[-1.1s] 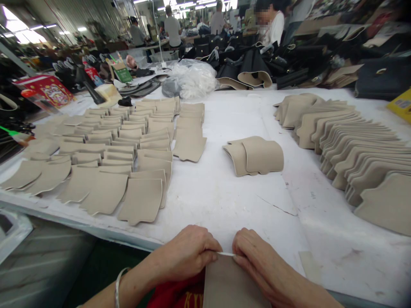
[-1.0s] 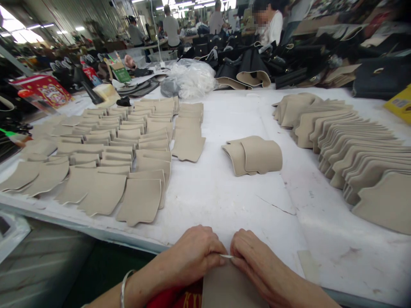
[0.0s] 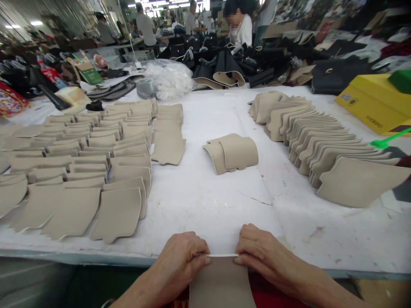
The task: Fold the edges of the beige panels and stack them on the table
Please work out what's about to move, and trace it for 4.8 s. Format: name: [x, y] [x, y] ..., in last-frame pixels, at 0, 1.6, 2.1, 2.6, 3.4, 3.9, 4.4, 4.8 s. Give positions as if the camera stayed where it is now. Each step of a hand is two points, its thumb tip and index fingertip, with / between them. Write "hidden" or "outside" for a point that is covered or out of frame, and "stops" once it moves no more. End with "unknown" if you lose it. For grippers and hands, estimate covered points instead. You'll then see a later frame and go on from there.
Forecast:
beige leather panel: [220, 285] [252, 160] [243, 156] stops
beige leather panel: [168, 150] [168, 151] [186, 185] [203, 233] [205, 268] [207, 276] [216, 273] [209, 276]
left hand: [210, 260]/[209, 268] [188, 157]/[175, 144] [199, 191]/[203, 187] [193, 209]/[195, 215] [204, 240]/[203, 242] [204, 247]/[202, 252] [207, 243]/[209, 251] [201, 232]/[202, 237]
right hand: [235, 257]/[245, 268] [254, 141]/[266, 150] [203, 173]/[205, 182] [212, 213]/[220, 222] [219, 245]/[205, 242] [213, 247]/[213, 252] [223, 248]/[223, 250] [226, 266]/[228, 286]

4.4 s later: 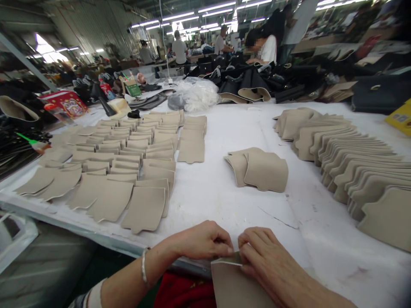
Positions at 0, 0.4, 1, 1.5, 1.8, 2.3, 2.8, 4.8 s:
beige leather panel: [234, 287] [231, 284] [235, 296] [236, 306] outside outside outside [270, 185]
left hand: [227, 253]/[227, 262] [222, 240]/[222, 246] [217, 275]/[225, 278] [218, 277]/[227, 294] [236, 278]/[234, 295] [235, 278]/[242, 297] [256, 285]/[247, 299] [215, 174]/[206, 159]
right hand: [241, 263]/[242, 265] [250, 278]/[252, 296] [247, 271]/[246, 280] [247, 273]/[247, 287] [253, 279]/[252, 288] [254, 288]/[265, 297] [257, 283]/[271, 304] [210, 132]/[213, 132]

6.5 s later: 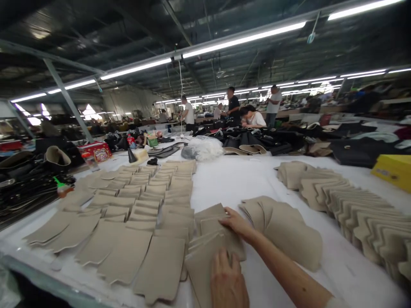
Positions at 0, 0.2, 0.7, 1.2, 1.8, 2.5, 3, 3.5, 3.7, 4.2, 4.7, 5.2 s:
beige leather panel: [211, 272] [214, 280] outside outside outside outside outside outside outside outside outside outside
left hand: [232, 274]/[236, 252] [237, 290]/[245, 271] outside/[251, 306] outside outside outside outside outside outside outside outside outside
right hand: [217, 213]/[218, 211] [231, 232]/[231, 220] outside outside outside outside outside outside outside outside outside outside

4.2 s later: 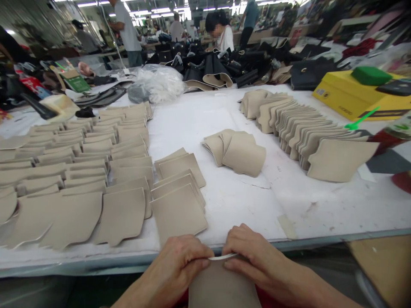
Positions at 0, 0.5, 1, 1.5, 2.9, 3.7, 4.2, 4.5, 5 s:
beige leather panel: [223, 285] [226, 284] [229, 288] [221, 270] [218, 254] [217, 282] [224, 233] [234, 204] [248, 161]
left hand: [209, 259]/[216, 272] [213, 262]/[218, 268] [227, 258]/[219, 273] [197, 250]/[197, 265] [209, 255]/[210, 256] [204, 257]/[201, 272] unknown
right hand: [226, 259]/[227, 266] [228, 259]/[238, 268] [233, 257]/[240, 269] [234, 241]/[240, 258] [222, 249]/[227, 256] [215, 253]/[213, 265] [234, 234]/[238, 239] unknown

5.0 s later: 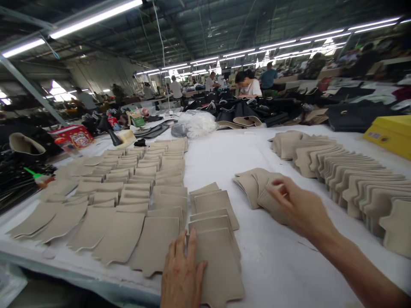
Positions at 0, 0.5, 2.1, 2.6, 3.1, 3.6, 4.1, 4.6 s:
beige leather panel: [216, 265] [224, 276] hidden hidden outside outside outside outside
left hand: [194, 254]/[195, 228] [202, 261]/[206, 251] unknown
right hand: [265, 190]/[270, 191] [233, 246]/[237, 251] unknown

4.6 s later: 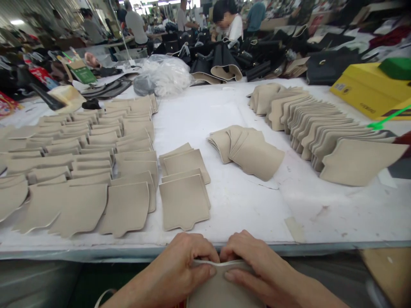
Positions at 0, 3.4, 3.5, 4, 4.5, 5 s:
beige leather panel: [223, 288] [312, 171] [272, 165] [262, 159] stops
beige leather panel: [184, 202] [184, 203] [185, 202] [202, 219] [211, 256] [207, 273]
left hand: [210, 272]/[223, 278] [174, 210]/[163, 188] [172, 206]/[160, 185] [182, 211]/[187, 209] [201, 237]/[201, 246] [206, 245]/[206, 249]
right hand: [231, 270]/[225, 267] [303, 143]/[299, 138] [287, 132]/[288, 129] [206, 196]/[212, 200] [218, 234]/[224, 241] [223, 248]/[213, 248]

